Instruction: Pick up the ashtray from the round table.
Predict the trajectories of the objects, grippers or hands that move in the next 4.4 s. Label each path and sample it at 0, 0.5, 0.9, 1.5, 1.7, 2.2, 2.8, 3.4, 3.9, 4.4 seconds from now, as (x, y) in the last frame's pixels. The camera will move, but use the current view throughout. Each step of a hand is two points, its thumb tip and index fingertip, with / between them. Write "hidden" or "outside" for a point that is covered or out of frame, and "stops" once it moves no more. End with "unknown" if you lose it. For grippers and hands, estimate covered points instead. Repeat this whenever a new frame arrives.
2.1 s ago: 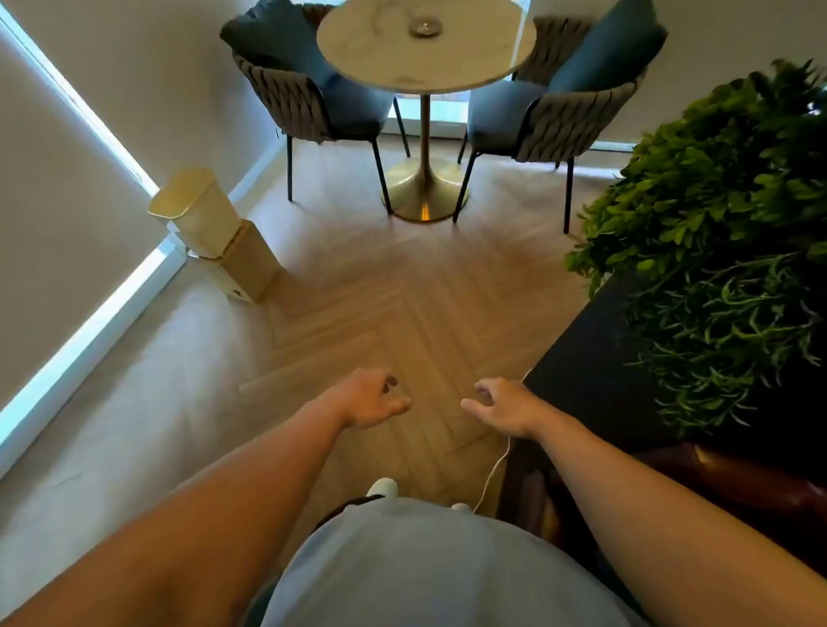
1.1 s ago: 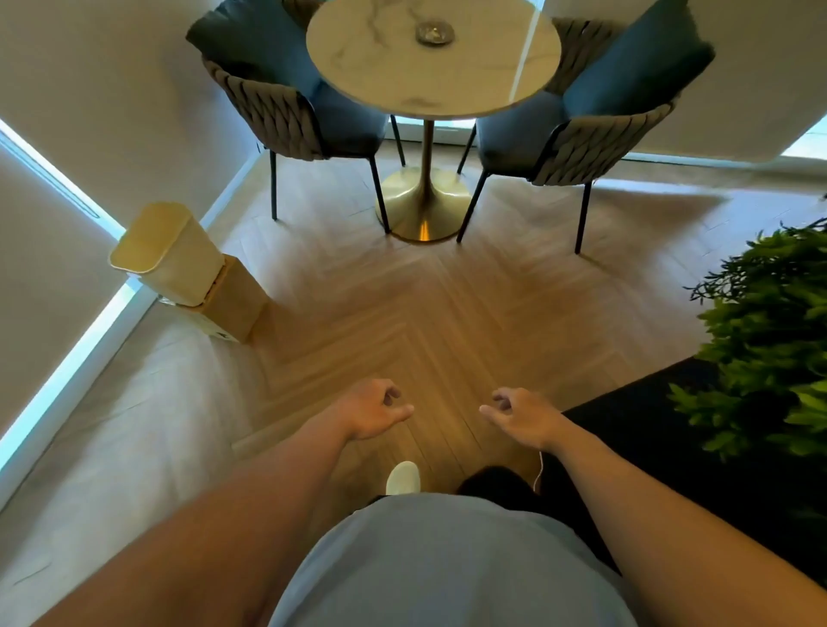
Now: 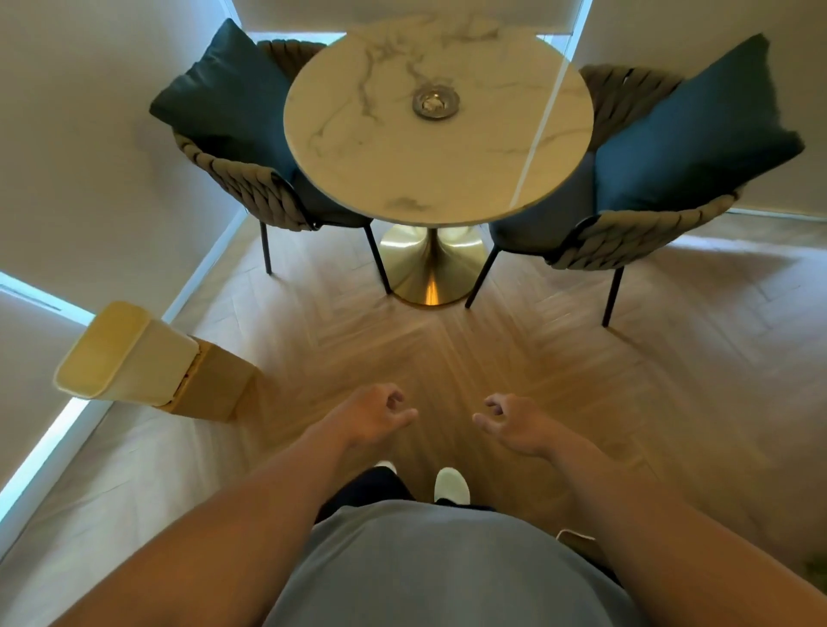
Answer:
round metal ashtray: (435, 102) (435, 102) (435, 102) (435, 102) (435, 102) (435, 102) (436, 101) (436, 100) (432, 90) (423, 74)
left hand: (418, 412)/(405, 398) (395, 296)/(387, 293) (393, 219)/(386, 222) (421, 150)/(411, 156) (425, 139)/(416, 145) (406, 119)/(400, 123) (425, 110)/(422, 93) (430, 109)/(424, 84) (433, 80)/(424, 70) (418, 80)/(415, 42)
right hand: (472, 415)/(485, 399) (446, 296)/(461, 291) (430, 220)/(446, 222) (467, 147)/(476, 156) (467, 137)/(476, 147) (453, 109)/(464, 121) (457, 92)/(459, 101) (459, 98)/(454, 99) (460, 96)/(453, 96) (448, 81)/(445, 74)

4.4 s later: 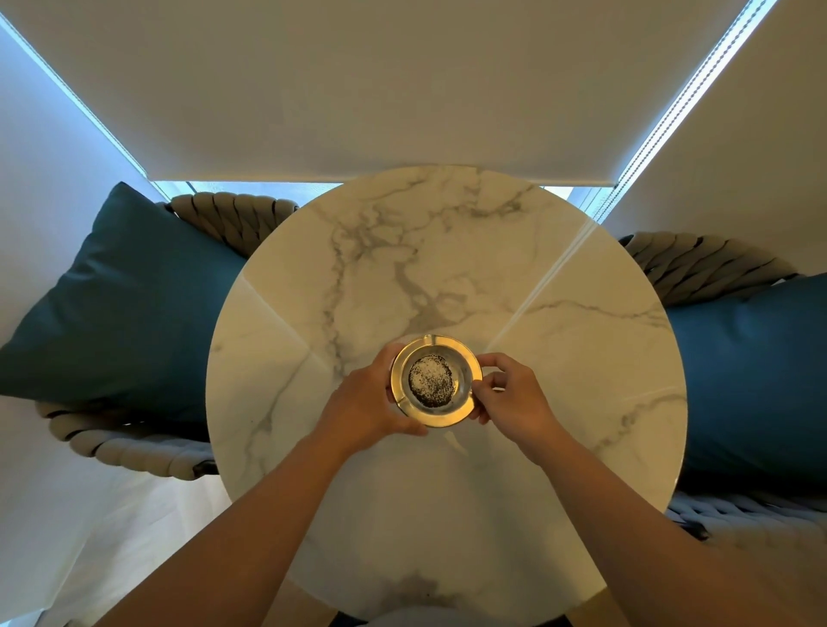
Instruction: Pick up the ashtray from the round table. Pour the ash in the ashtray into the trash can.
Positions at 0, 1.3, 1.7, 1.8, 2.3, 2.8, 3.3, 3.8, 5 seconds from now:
round metal ashtray: (435, 380) (458, 499) (493, 617) outside outside outside outside outside outside
left hand: (434, 437)/(421, 345) (443, 595)/(431, 450) outside/(454, 575) outside/(448, 611) outside outside outside outside outside
right hand: (477, 383)/(470, 367) (507, 525)/(504, 516) outside/(545, 623) outside outside outside outside outside outside

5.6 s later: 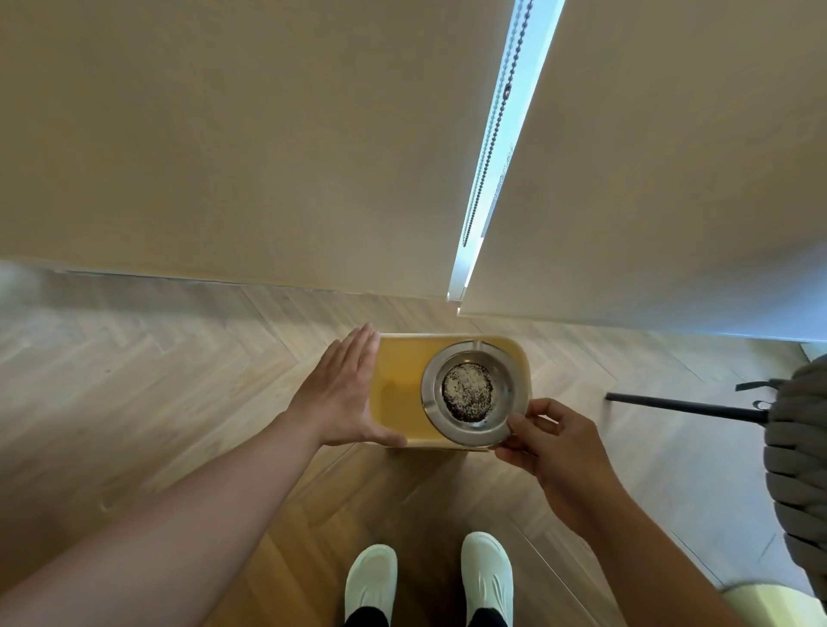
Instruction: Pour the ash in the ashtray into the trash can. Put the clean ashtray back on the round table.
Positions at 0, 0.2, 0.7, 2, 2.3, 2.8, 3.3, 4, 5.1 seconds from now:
round metal ashtray: (473, 393) (464, 379) (436, 385) (447, 387) (446, 383) (439, 391) (440, 429) hidden hidden
left hand: (412, 441)/(377, 325) (410, 443)/(376, 325) (408, 444)/(377, 325) (406, 369)/(378, 326) (393, 362)/(391, 348) (393, 367)/(405, 353) (407, 441)/(402, 364) unknown
right hand: (510, 417)/(507, 413) (497, 396)/(498, 391) (480, 425)/(473, 393) (479, 402)/(480, 393) (477, 398)/(479, 391) (475, 405)/(480, 379) (459, 514)/(488, 377) unknown

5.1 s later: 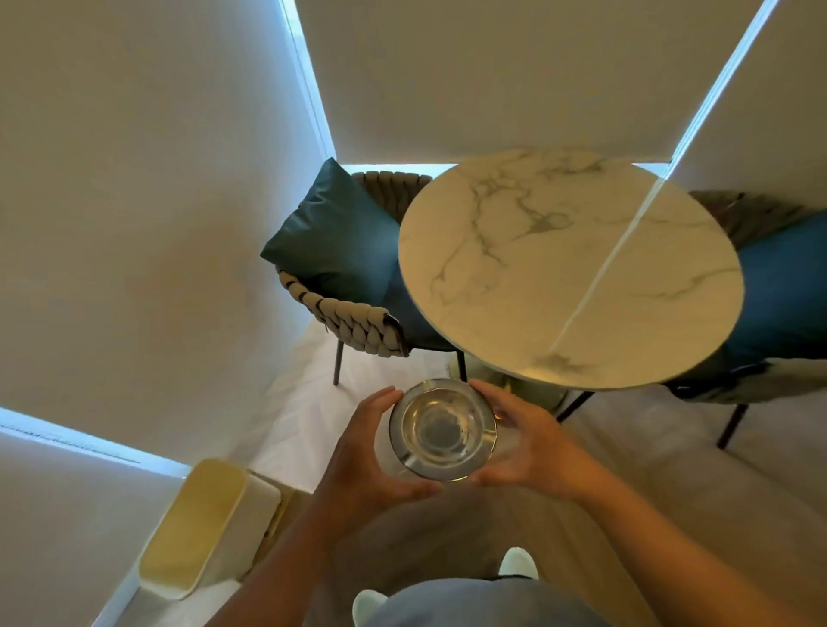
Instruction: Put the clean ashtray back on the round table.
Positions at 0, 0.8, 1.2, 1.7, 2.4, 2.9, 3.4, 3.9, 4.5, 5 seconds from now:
round metal ashtray: (443, 429) (630, 378) (603, 318) (588, 246) (569, 243) (554, 259) stops
left hand: (445, 483)/(406, 389) (628, 421)/(593, 338) (597, 357)/(574, 287) (577, 276)/(568, 218) (567, 267)/(560, 223) (548, 280)/(540, 244) (560, 272)/(537, 233) stops
right hand: (462, 481)/(468, 378) (659, 424)/(652, 342) (622, 350)/(626, 292) (596, 278)/(612, 232) (578, 268)/(584, 235) (558, 281)/(574, 251) (565, 274)/(578, 241) (574, 274)/(575, 237) (569, 282)/(575, 245) (565, 270)/(580, 248)

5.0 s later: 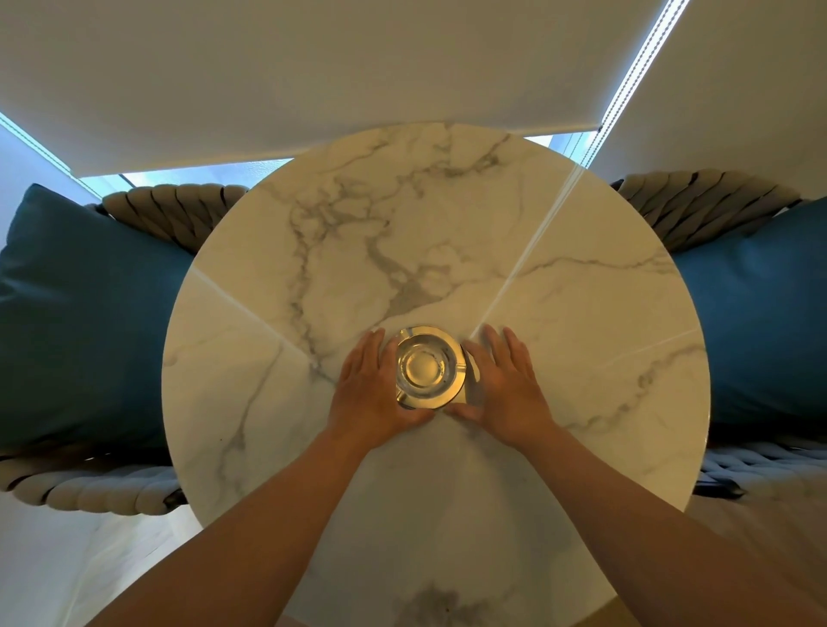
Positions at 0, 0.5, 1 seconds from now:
round metal ashtray: (425, 367) (428, 348) (423, 338)
left hand: (434, 410)/(396, 333) (439, 388)/(403, 324) (432, 379)/(393, 321)
right hand: (442, 405)/(466, 343) (444, 382)/(466, 319) (447, 367)/(459, 308)

